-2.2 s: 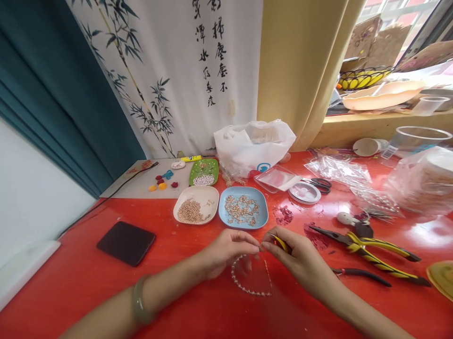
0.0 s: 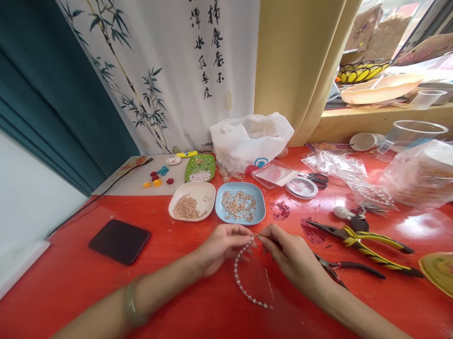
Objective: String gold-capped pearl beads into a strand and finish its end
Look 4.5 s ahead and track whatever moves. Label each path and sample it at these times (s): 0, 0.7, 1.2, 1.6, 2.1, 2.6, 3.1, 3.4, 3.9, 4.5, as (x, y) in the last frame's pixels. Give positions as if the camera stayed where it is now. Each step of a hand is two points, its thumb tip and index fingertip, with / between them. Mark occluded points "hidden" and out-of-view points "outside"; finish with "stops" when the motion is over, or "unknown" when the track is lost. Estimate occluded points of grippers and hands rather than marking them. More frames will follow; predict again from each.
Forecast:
yellow tweezers: (273, 240) hidden hidden hidden (271, 239) hidden hidden hidden hidden (278, 251)
right hand: (263, 237)/(263, 247) (266, 240)/(262, 247) (263, 239)/(260, 246) (265, 240)/(262, 248) (264, 237)/(261, 240) (264, 244)/(258, 244) stops

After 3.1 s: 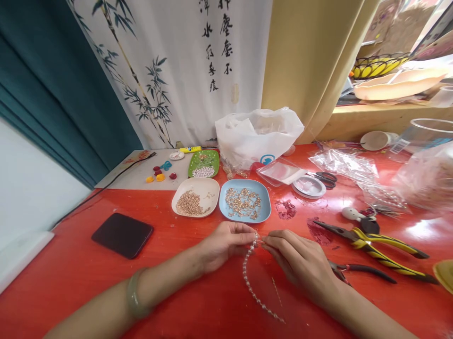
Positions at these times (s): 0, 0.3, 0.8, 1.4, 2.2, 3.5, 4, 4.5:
pearl bead strand: (248, 283) (249, 285) (250, 286) (252, 288) (251, 291) (259, 289) stops
yellow tweezers: hidden hidden hidden (285, 252) (286, 254) (284, 253) (293, 253) (299, 255)
left hand: (258, 237)/(257, 237) (259, 239)/(258, 240) (259, 240)/(260, 240) (261, 243)/(260, 241) (264, 246)/(262, 243) (256, 232)/(264, 237) (263, 251)/(263, 248) (264, 247)/(261, 246)
right hand: (272, 244)/(265, 246) (273, 246)/(264, 246) (273, 246)/(265, 246) (270, 244)/(266, 252) (264, 256)/(266, 266) (266, 251)/(266, 260) (271, 253)/(270, 264) (275, 257)/(268, 264)

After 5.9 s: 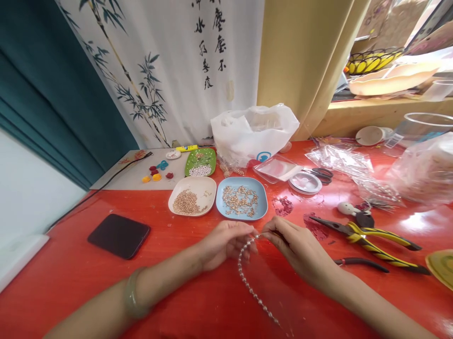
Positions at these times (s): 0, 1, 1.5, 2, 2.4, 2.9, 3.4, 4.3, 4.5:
yellow tweezers: (277, 236) (273, 241) (271, 239) (272, 222) (265, 228) (263, 229) (263, 229) (264, 233) (263, 234)
left hand: (254, 231)/(258, 238) (257, 243)/(255, 241) (256, 243)/(257, 242) (252, 231)/(253, 229) (252, 229)/(251, 228) (252, 229)/(248, 227) (252, 230)/(248, 228) (254, 231)/(250, 229) (254, 232)/(251, 232)
right hand: (268, 230)/(267, 240) (269, 235)/(263, 243) (270, 234)/(263, 241) (272, 227)/(260, 221) (269, 228)/(258, 231) (271, 232)/(262, 231) (270, 233)/(261, 231) (265, 233)/(262, 243) (260, 236)/(269, 253)

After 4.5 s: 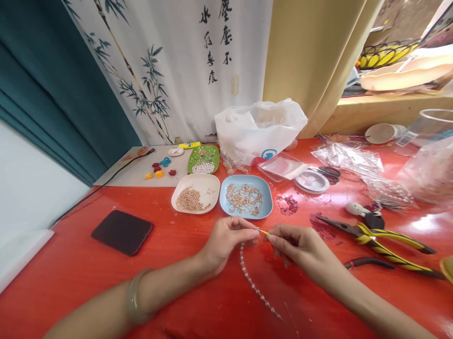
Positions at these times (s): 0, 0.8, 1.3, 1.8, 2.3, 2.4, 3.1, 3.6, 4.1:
right hand: (266, 236)/(275, 253) (274, 232)/(267, 235) (271, 232)/(264, 235) (266, 232)/(267, 245) (265, 233)/(271, 249) (265, 233)/(270, 249) (268, 234)/(267, 245) (267, 234)/(265, 241) (267, 231)/(273, 248)

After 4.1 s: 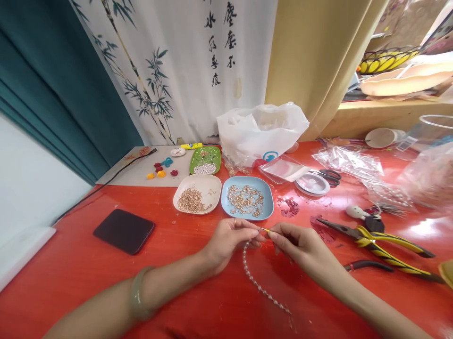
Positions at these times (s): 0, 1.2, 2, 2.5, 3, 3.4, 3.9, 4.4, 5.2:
yellow tweezers: (270, 232) (272, 229) (275, 228) (277, 227) (297, 233) (331, 245) stops
left hand: (260, 231)/(258, 231) (258, 228)/(261, 227) (260, 228)/(260, 229) (259, 228)/(260, 228) (258, 228)/(259, 230) (266, 236)/(264, 234) (269, 240)/(265, 242) (264, 237)/(267, 241) (265, 240)/(262, 243)
right hand: (268, 232)/(274, 249) (272, 228)/(272, 242) (275, 227)/(276, 242) (276, 226)/(279, 242) (282, 224)/(276, 221) (274, 236)/(262, 236) (277, 240)/(272, 246) (279, 236)/(273, 241) (292, 249)/(280, 256)

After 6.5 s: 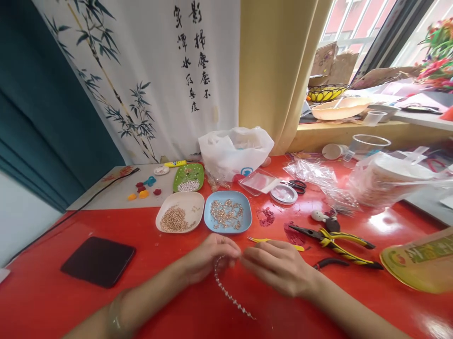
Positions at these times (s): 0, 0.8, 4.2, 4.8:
pearl bead strand: (225, 291) hidden hidden (201, 265)
left hand: (239, 255)/(239, 258) (237, 252)/(241, 258) (244, 246)/(236, 248) (241, 244)/(241, 244)
right hand: (252, 263)/(242, 262) (246, 250)/(247, 254) (251, 248)/(244, 250) (250, 241)/(248, 247)

